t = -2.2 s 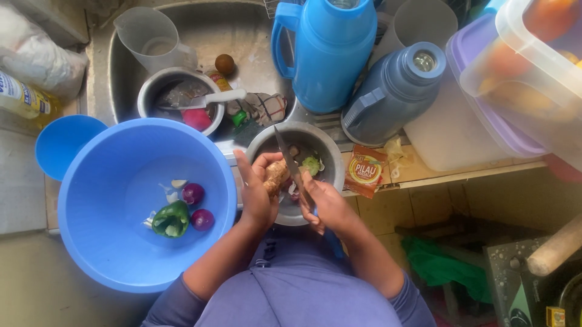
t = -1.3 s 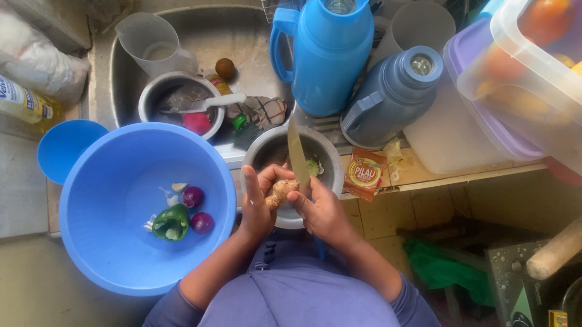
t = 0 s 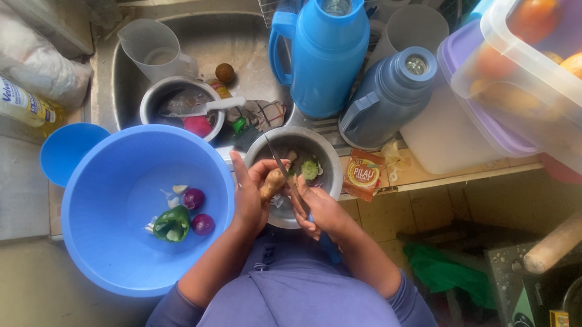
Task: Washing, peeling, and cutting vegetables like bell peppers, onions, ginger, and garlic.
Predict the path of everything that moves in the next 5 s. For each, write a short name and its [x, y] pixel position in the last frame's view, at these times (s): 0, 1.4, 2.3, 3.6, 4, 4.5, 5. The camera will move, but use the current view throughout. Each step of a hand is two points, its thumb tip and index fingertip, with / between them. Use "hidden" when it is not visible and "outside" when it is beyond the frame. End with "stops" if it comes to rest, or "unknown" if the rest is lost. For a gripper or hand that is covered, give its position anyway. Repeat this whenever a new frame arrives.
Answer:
blue-handled knife: [293, 186] [287, 182] [289, 184] [294, 173] [292, 172] [280, 175] [299, 169]
ginger piece: [272, 183] [281, 201] [269, 184] [283, 190] [283, 185] [270, 187] [281, 187]
left hand: [232, 155]/[282, 165] [294, 174]/[298, 182] [261, 157]/[273, 164] [271, 179]/[284, 174] [272, 175]/[286, 167] [259, 170]/[275, 160] [268, 181]/[279, 168]
right hand: [303, 176]/[300, 210] [277, 214]/[289, 195] [299, 176]/[295, 206] [277, 205]/[287, 181] [281, 197]/[301, 188] [289, 186]/[286, 200] [276, 201]/[291, 179]

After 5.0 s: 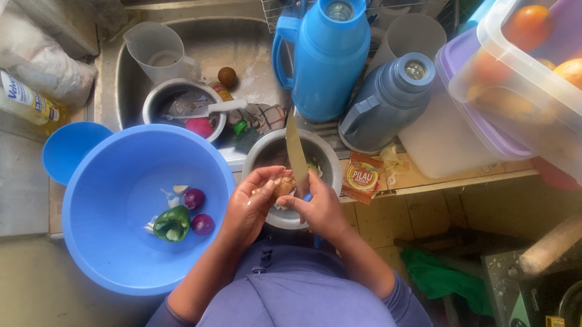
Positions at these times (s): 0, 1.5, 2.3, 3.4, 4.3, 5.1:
blue-handled knife: [300, 171] [296, 186] [304, 179] [293, 178] [298, 189] [304, 173]
ginger piece: [282, 187] [274, 182] [283, 199] [293, 187] [275, 186] [287, 194]
left hand: [270, 181]/[280, 169] [260, 173]/[276, 166] [279, 205]/[292, 186] [282, 187]/[298, 175] [263, 180]/[278, 171] [280, 199]/[295, 180]
right hand: [277, 201]/[292, 180] [306, 175]/[300, 208] [289, 208]/[305, 190] [292, 201]/[301, 196] [307, 173]/[303, 207] [282, 210]/[299, 182]

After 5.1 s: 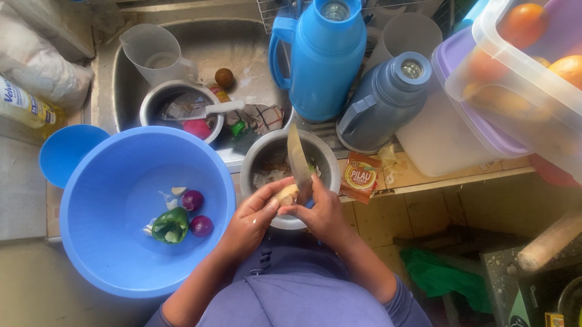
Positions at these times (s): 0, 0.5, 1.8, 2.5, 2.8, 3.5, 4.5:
blue-handled knife: [302, 173] [288, 172] [284, 170] [300, 182] [296, 168] [280, 169] [297, 166]
ginger piece: [286, 194] [285, 190] [277, 184] [270, 173] [271, 173] [275, 186] [283, 180]
left hand: [278, 199]/[293, 179] [277, 196]/[285, 175] [271, 188]/[282, 170] [254, 175]/[272, 171] [254, 172]/[276, 171] [275, 183]/[278, 170] [271, 176]/[287, 183]
right hand: [281, 209]/[297, 181] [284, 199]/[300, 182] [283, 193]/[292, 187] [310, 174]/[305, 204] [296, 184]/[295, 189] [286, 188]/[285, 189] [291, 188]/[303, 182]

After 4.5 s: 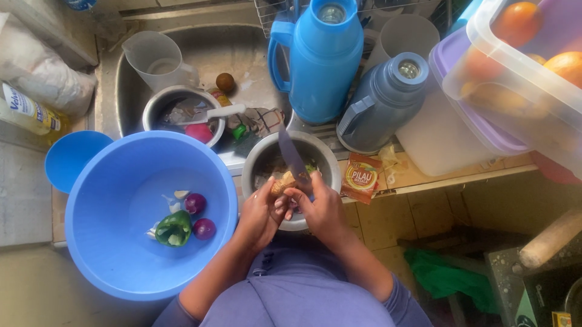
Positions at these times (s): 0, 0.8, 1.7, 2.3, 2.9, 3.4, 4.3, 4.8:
blue-handled knife: [296, 168] [280, 169] [293, 165] [299, 187] [282, 175] [270, 175] [291, 145] [284, 144]
ginger piece: [283, 183] [278, 190] [282, 185] [275, 178] [284, 196] [286, 201] [311, 162] [302, 159]
unpeeled ginger offcut: hidden hidden hidden hidden hidden hidden [214, 121] outside
left hand: [271, 178]/[286, 186] [273, 182]/[286, 188] [269, 185]/[287, 181] [258, 177]/[275, 180] [257, 177]/[277, 190] [266, 183]/[281, 195] [199, 107]/[214, 122] outside
right hand: [290, 190]/[302, 184] [288, 188]/[296, 178] [286, 191]/[291, 193] [305, 172]/[303, 207] [273, 212]/[278, 192] [268, 210]/[277, 195] [306, 181]/[292, 167] unknown

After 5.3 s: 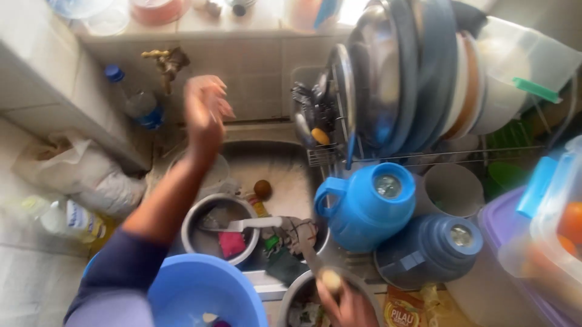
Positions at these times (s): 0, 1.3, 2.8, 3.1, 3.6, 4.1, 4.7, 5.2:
blue-handled knife: [314, 262] [302, 252] [212, 160] [222, 161] [247, 179] [243, 194] [276, 239] [330, 279]
ginger piece: [330, 280] hidden [178, 129] [186, 125] hidden hidden hidden hidden
left hand: [211, 88]/[216, 89] [198, 104]/[201, 104] [173, 114]/[183, 113] [184, 115]/[190, 113] [201, 120]/[206, 121] [204, 121]/[210, 119] [174, 46]/[151, 54] unknown
right hand: [325, 318]/[311, 298] [298, 269]/[303, 271] [209, 158]/[198, 130] [216, 156]/[212, 137] [242, 174]/[244, 164] [239, 190]/[238, 181] [273, 237]/[273, 222] [329, 286]/[328, 269]

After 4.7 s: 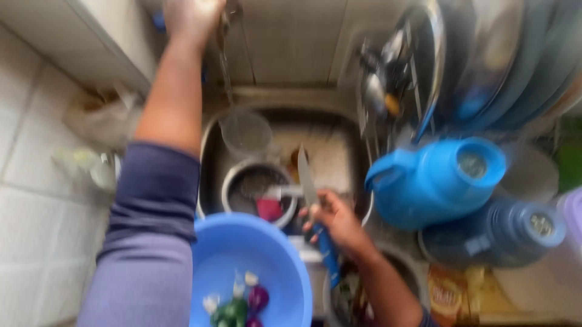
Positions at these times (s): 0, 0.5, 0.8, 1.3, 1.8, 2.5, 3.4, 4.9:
blue-handled knife: [315, 209] [374, 253] [378, 289] [386, 317] [388, 318] [410, 276] outside [401, 326]
ginger piece: hidden hidden [342, 271] outside outside [224, 272] stops
garlic clove: [251, 278] [251, 278] [251, 278] [251, 278] [251, 278] [251, 278] [309, 279] outside
right hand: [313, 206]/[311, 192] [374, 260]/[372, 243] [379, 304]/[377, 303] outside outside [400, 302]/[411, 300] outside outside

